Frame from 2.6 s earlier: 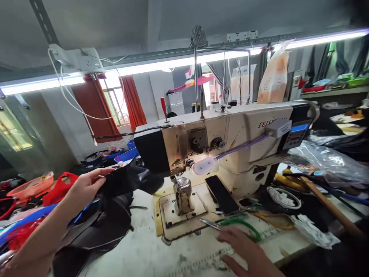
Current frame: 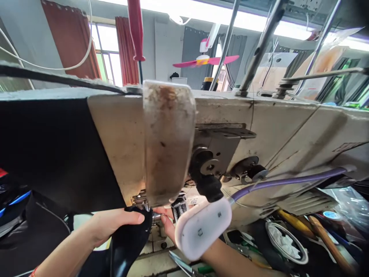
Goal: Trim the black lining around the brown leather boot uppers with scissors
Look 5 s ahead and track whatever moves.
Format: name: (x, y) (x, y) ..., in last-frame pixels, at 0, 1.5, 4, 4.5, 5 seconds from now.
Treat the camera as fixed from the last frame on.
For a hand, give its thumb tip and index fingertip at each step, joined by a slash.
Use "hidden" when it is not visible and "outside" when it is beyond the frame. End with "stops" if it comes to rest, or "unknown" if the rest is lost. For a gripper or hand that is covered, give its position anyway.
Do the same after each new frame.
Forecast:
black leather piece with straps: (130, 240) (130, 242) (140, 233) (144, 230) (142, 231)
left hand: (144, 216)/(146, 212) (145, 211)/(144, 214) (147, 225)/(137, 211) (130, 233)/(150, 226) (129, 223)/(150, 217)

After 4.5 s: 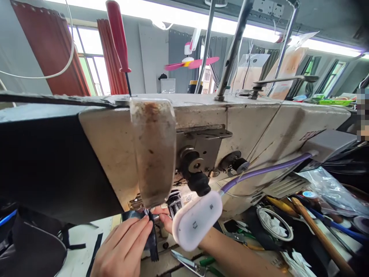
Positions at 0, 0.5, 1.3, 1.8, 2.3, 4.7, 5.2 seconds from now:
black leather piece with straps: (144, 235) (143, 236) (145, 244) (141, 236) (131, 268) (136, 251) (137, 250)
left hand: (131, 239)/(150, 230) (129, 230)/(149, 221) (138, 235)/(150, 232) (143, 231)/(150, 237) (137, 229)/(142, 238) (138, 230)/(146, 222) (137, 229)/(146, 221)
right hand: (154, 231)/(153, 222) (164, 231)/(160, 227) (152, 244)/(155, 249) (161, 235)/(149, 233) (149, 233)/(143, 238) unknown

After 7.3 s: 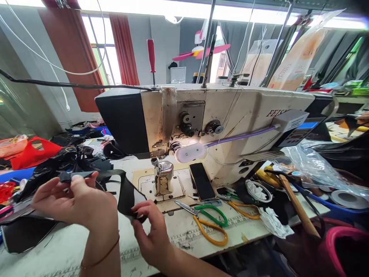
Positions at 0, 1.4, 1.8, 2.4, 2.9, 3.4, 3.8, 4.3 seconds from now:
black leather piece with straps: (126, 196) (126, 215) (130, 207) (127, 206) (125, 208) (123, 210) (121, 213) (124, 201)
left hand: (86, 180)/(68, 172) (157, 202)/(160, 206) (159, 203)/(164, 201) (157, 202)/(162, 199) (160, 204)/(162, 209) (160, 205)/(164, 209) (159, 203)/(164, 206) (159, 195)/(162, 196)
right hand: (136, 221)/(137, 219) (163, 198)/(164, 202) (165, 197)/(166, 201) (163, 205)/(164, 203) (164, 209)/(163, 209) (164, 203)/(162, 205) (170, 206)/(162, 203) (163, 194)/(166, 199)

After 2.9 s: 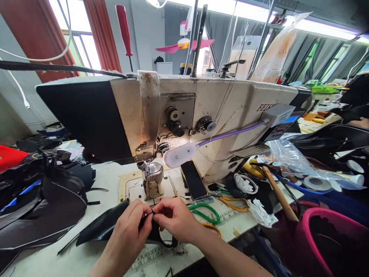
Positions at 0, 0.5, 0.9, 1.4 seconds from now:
black leather piece with straps: (106, 225) (103, 229) (100, 233) (104, 216)
left hand: (149, 213)/(151, 218) (149, 214)/(154, 218) (147, 212)/(153, 215) (147, 202)/(151, 202)
right hand: (153, 218)/(153, 218) (154, 211)/(152, 213) (160, 214)/(151, 213) (152, 201)/(156, 206)

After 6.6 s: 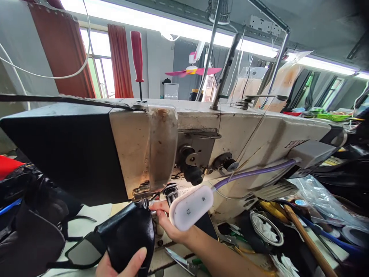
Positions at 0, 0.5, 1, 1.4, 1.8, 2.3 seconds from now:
black leather piece with straps: (126, 235) (125, 231) (124, 226) (123, 225) (122, 222) (122, 219)

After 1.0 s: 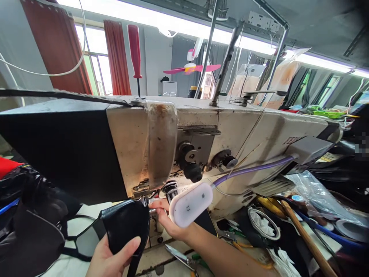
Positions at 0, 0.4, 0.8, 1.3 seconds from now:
black leather piece with straps: (124, 225) (123, 223) (122, 221) (122, 217)

